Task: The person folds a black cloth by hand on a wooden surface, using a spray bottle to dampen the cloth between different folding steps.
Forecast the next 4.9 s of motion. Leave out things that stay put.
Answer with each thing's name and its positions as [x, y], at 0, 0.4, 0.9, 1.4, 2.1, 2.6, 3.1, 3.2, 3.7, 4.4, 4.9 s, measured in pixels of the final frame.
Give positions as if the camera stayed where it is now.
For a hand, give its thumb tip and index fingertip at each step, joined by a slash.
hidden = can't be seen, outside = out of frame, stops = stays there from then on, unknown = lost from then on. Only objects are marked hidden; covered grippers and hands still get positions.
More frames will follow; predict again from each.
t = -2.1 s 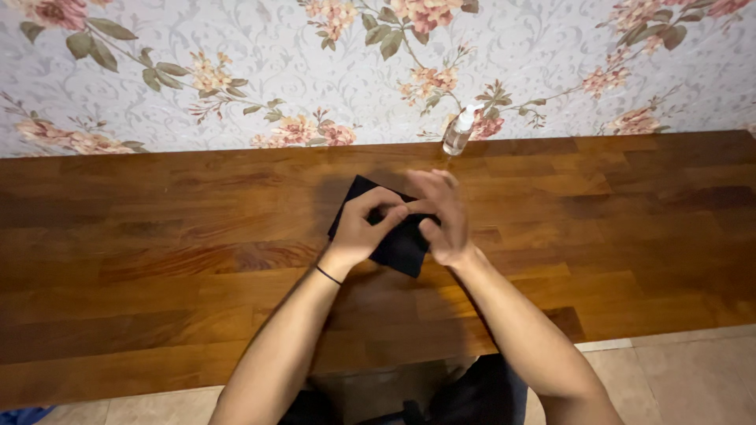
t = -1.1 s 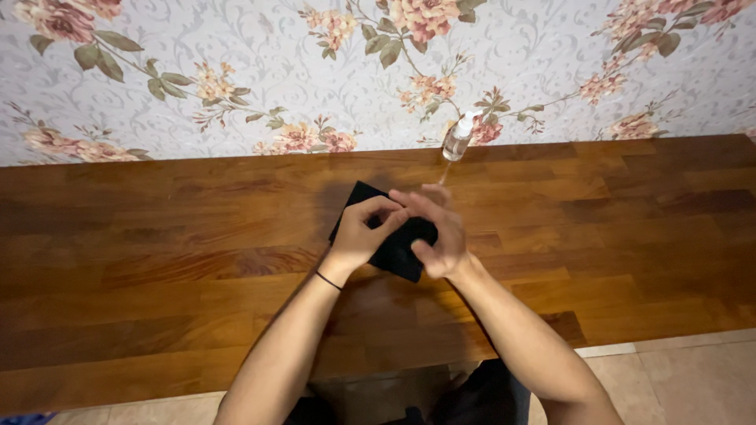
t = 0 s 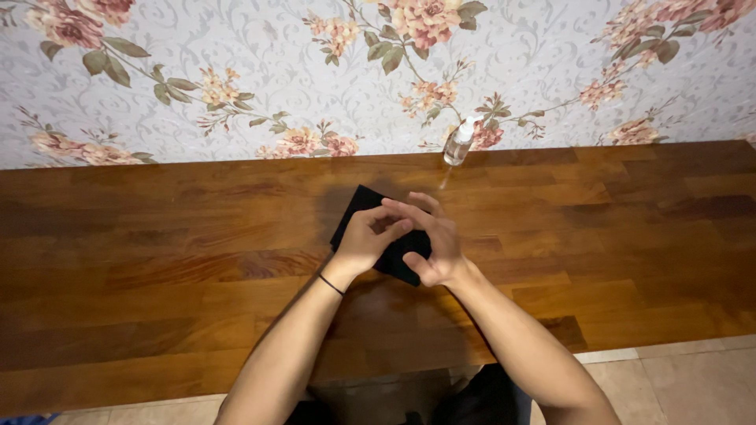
black cloth: [384, 236] [384, 236] [384, 236] [384, 222] [609, 173] [534, 192] [538, 186] [540, 185] [542, 184] [570, 173] [606, 169]
left hand: [408, 224]/[410, 218] [409, 225]/[411, 218] [370, 195]/[369, 189] [376, 205]/[360, 181] [368, 188]/[361, 176] [369, 198]/[366, 185] [365, 202]/[364, 190] [363, 201]/[362, 189] [358, 204]/[360, 194] [358, 203]/[358, 193] [482, 141]/[451, 128]
right hand: [403, 254]/[396, 203] [408, 248]/[404, 196] [393, 220]/[393, 200] [366, 271]/[382, 215] [632, 172]/[612, 158] [535, 170]/[538, 182] [536, 178]/[536, 181] [541, 179]/[538, 178] [550, 177]/[539, 184] [595, 174]/[566, 161] [637, 170]/[609, 147]

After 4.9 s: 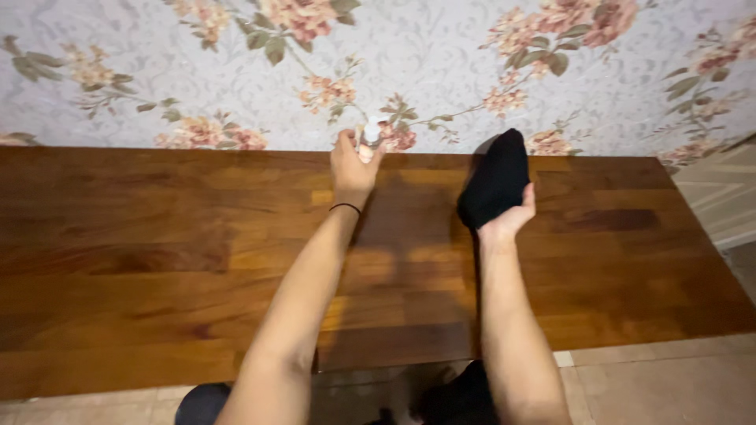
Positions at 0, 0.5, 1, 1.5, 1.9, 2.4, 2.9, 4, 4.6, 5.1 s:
black cloth: [496, 181] [490, 177] [499, 180] [502, 179] [514, 180] [517, 181] [516, 181] [443, 185] [375, 215] [495, 174]
clear spray bottle with white nozzle: [369, 142] [336, 171] [338, 197] [338, 197] [378, 219] [377, 219] [353, 222] [283, 174] [278, 170] [286, 173]
left hand: [383, 146]/[354, 132] [357, 174]/[341, 142] [349, 205]/[348, 168] [347, 200]/[346, 170] [392, 227]/[403, 196] [390, 231]/[397, 201] [356, 234]/[371, 196] [298, 170]/[273, 147] [292, 168]/[264, 152] [299, 170]/[283, 168]
right hand: [532, 183]/[511, 159] [517, 178]/[502, 166] [524, 181]/[512, 168] [527, 180]/[514, 175] [538, 184]/[525, 170] [541, 184]/[526, 166] [542, 186]/[529, 166] [404, 177]/[430, 162] [389, 225]/[376, 210] [474, 156]/[498, 160]

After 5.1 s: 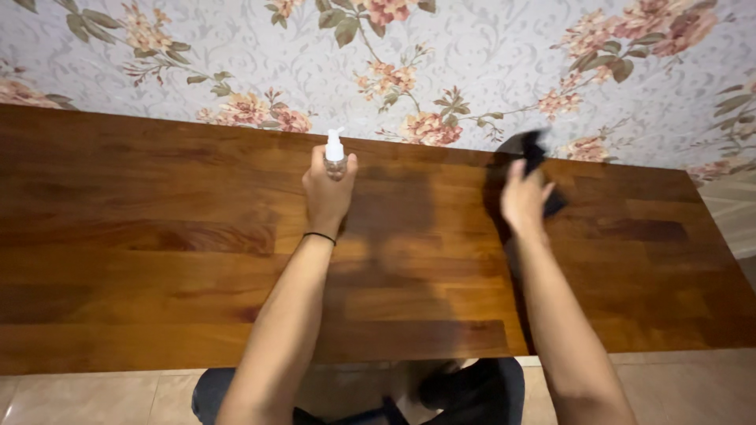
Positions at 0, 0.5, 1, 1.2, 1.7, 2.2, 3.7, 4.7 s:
black cloth: [534, 177] [420, 172] [367, 283] [365, 343] [566, 217] [424, 213] [399, 246] [370, 238]
clear spray bottle with white nozzle: [335, 158] [337, 156] [319, 162] [308, 159] [247, 157] [265, 154] [502, 192] [489, 198]
left hand: [354, 156]/[337, 152] [355, 154]/[336, 147] [341, 154]/[320, 146] [331, 151]/[314, 146] [264, 145]/[254, 148] [286, 145]/[269, 144] [375, 216]/[368, 203] [342, 212]/[329, 171]
right hand: [518, 158]/[537, 164] [379, 175]/[406, 155] [343, 335]/[339, 293] [347, 404]/[334, 354] [604, 221]/[574, 200] [388, 229]/[406, 203] [502, 192]/[501, 177] [485, 201]/[487, 184]

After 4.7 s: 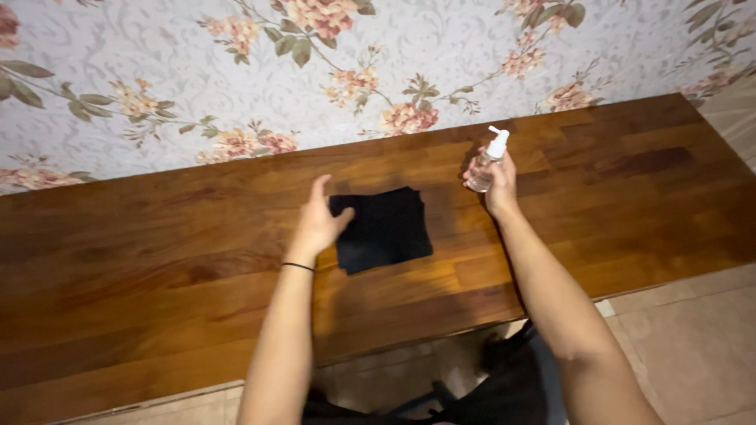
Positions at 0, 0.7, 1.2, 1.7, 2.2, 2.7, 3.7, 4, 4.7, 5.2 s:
black cloth: [382, 229] [384, 227] [361, 232] [315, 247] [297, 238] [353, 261] stops
clear spray bottle with white nozzle: [488, 163] [492, 164] [493, 166] [421, 185] [418, 195] [421, 193] [384, 198] stops
left hand: [350, 212]/[329, 177] [343, 203]/[332, 185] [337, 203]/[328, 185] [329, 206]/[314, 191] [392, 221]/[377, 226] [426, 252]/[402, 258] [210, 201]/[224, 184] [215, 196]/[232, 179] [224, 190]/[239, 177] [224, 188]/[239, 179]
right hand: [484, 167]/[482, 150] [493, 169]/[483, 153] [506, 146]/[487, 165] [408, 195]/[409, 153] [407, 212]/[402, 173] [410, 199]/[404, 169] [373, 203]/[365, 179] stops

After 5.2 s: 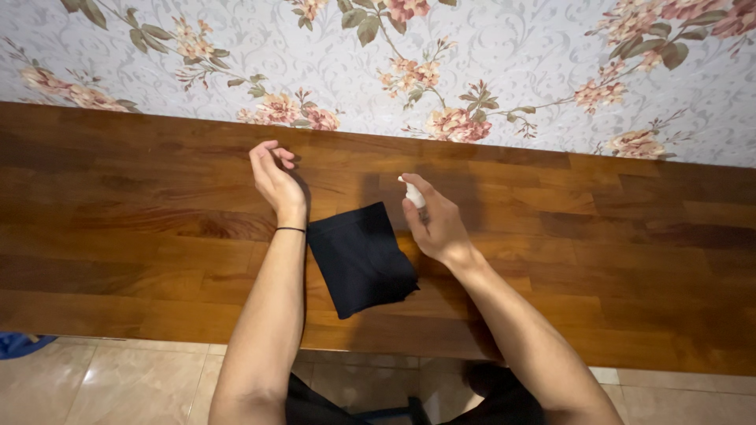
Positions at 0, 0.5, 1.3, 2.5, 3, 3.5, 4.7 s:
black cloth: [361, 260] [361, 260] [361, 260] [357, 238] [262, 149] [435, 156] [478, 261]
clear spray bottle with white nozzle: [417, 203] [481, 177] [550, 182] [544, 183] stops
left hand: [261, 150]/[277, 145] [262, 148]/[277, 144] [272, 146]/[280, 144] [388, 266]/[372, 228] [269, 169]/[265, 166] [470, 178]/[463, 149] [470, 230]/[469, 212]
right hand: [404, 200]/[406, 175] [469, 175]/[473, 146] [540, 174]/[542, 154] [558, 166]/[565, 150] [561, 162]/[564, 148] [569, 156]/[569, 143] [561, 160]/[561, 145]

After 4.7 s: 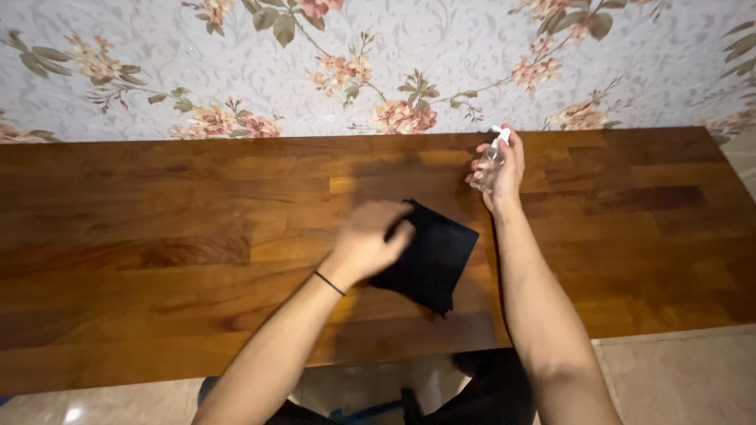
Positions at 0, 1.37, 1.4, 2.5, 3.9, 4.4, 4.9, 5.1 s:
black cloth: [423, 256] [411, 255] [411, 255] [424, 259] [350, 186] [253, 156] [405, 162] [424, 201]
clear spray bottle with white nozzle: [490, 162] [471, 169] [465, 171] [426, 209] [497, 164] [495, 162] [491, 155] [488, 155]
left hand: [409, 226]/[408, 208] [380, 229]/[368, 227] [381, 230]/[369, 229] [388, 231]/[404, 218] [318, 168]/[349, 163] [293, 166]/[265, 142] [433, 195]/[422, 152] [442, 241]/[449, 193]
right hand: [503, 141]/[503, 125] [460, 155]/[459, 159] [452, 162]/[453, 167] [410, 218]/[404, 205] [494, 150]/[494, 148] [492, 146]/[492, 144] [492, 141]/[491, 138] [501, 137]/[506, 125]

